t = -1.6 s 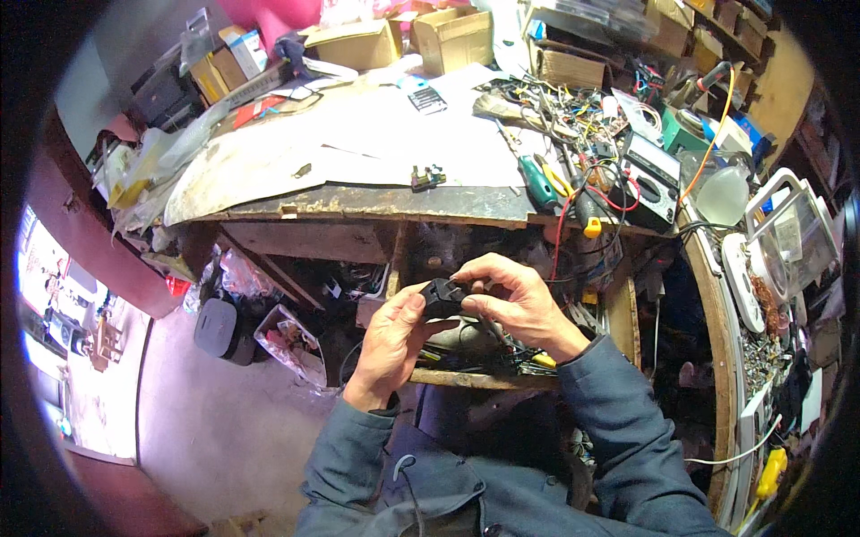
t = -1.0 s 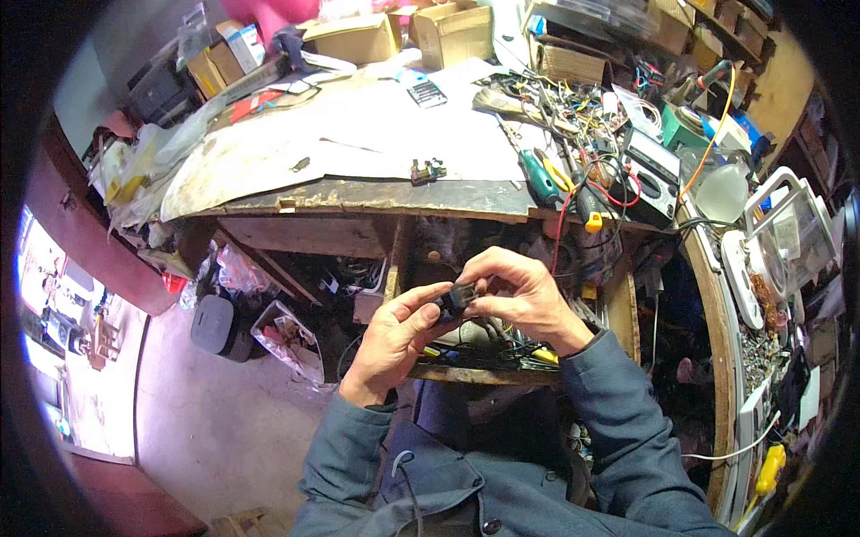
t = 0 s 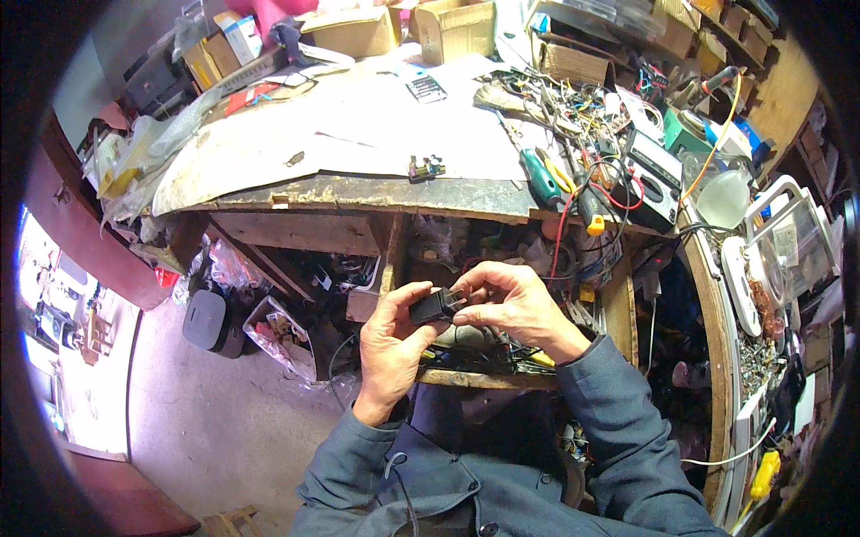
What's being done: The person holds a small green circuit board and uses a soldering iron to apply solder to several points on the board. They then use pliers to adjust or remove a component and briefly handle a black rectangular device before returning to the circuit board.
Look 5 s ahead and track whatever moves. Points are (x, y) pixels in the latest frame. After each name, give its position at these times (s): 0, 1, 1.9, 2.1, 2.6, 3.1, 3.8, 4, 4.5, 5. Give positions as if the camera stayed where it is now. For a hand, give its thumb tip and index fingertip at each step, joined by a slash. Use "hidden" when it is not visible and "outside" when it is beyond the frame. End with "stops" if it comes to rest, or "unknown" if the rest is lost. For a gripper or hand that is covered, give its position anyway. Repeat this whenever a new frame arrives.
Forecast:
black plastic charger casing: (433, 307) (440, 318) (441, 300) (441, 300) (448, 304) (443, 307) (447, 317) (458, 315) (444, 306) (319, 324)
left hand: (444, 328)/(429, 284) (424, 315)/(432, 284) (430, 323)/(421, 278) (429, 324)/(417, 275) (432, 329)/(427, 283) (427, 314)/(428, 290) (435, 316)/(433, 283) (441, 322)/(439, 281) (423, 312)/(423, 274) (290, 335)/(309, 318)
right hand: (457, 319)/(457, 296) (445, 331)/(446, 297) (460, 321)/(452, 277) (458, 325)/(450, 277) (457, 327)/(462, 280) (456, 309)/(447, 286) (450, 323)/(434, 314) (454, 326)/(436, 310) (466, 299)/(437, 273) (448, 323)/(444, 300)

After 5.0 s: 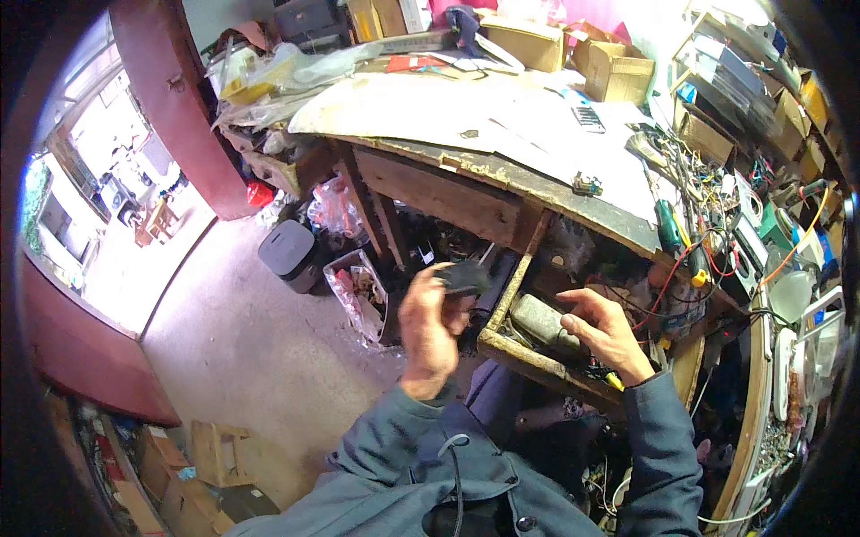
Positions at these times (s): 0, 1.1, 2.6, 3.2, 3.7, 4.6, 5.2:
small green circuit board: (586, 184) (586, 184) (582, 185) (565, 282) (561, 287) (567, 291) (561, 295)
left hand: (431, 278)/(450, 271) (393, 289)/(393, 292) (581, 189)/(572, 161) (555, 301)/(551, 250) (557, 307)/(544, 249) (561, 312)/(559, 272) (555, 315)/(557, 275)
right hand: (563, 319)/(562, 301) (551, 344)/(555, 330) (552, 341)/(556, 330) (582, 295)/(578, 293) (576, 302)/(570, 307) (587, 289)/(575, 294) (579, 298)/(570, 304)

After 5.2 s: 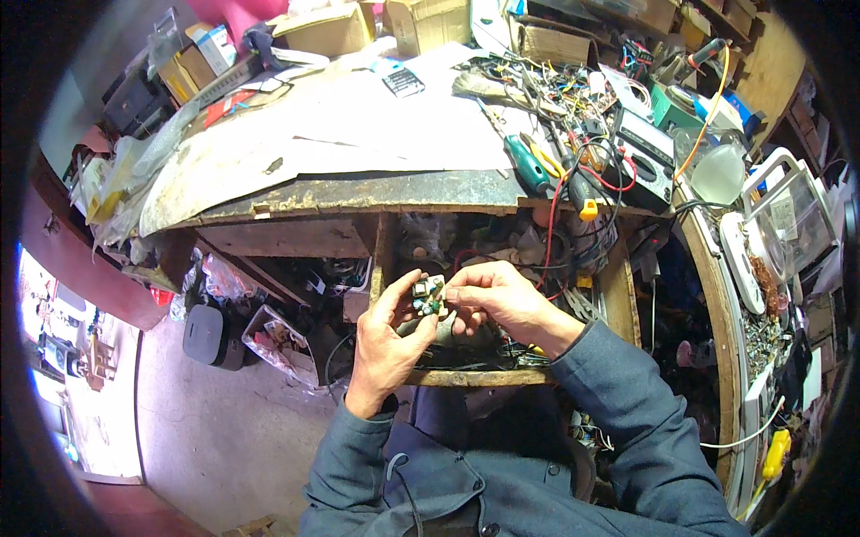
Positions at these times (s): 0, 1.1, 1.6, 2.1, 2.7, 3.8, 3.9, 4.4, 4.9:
left hand: (433, 319)/(418, 274) (437, 317)/(418, 280) (430, 315)/(414, 284) (435, 318)/(417, 290) (432, 317)/(415, 285) (447, 326)/(427, 292) (447, 325)/(424, 293) (439, 318)/(416, 282) (432, 317)/(414, 290)
right hand: (449, 292)/(444, 301) (455, 279)/(449, 280) (449, 284)/(445, 286) stops

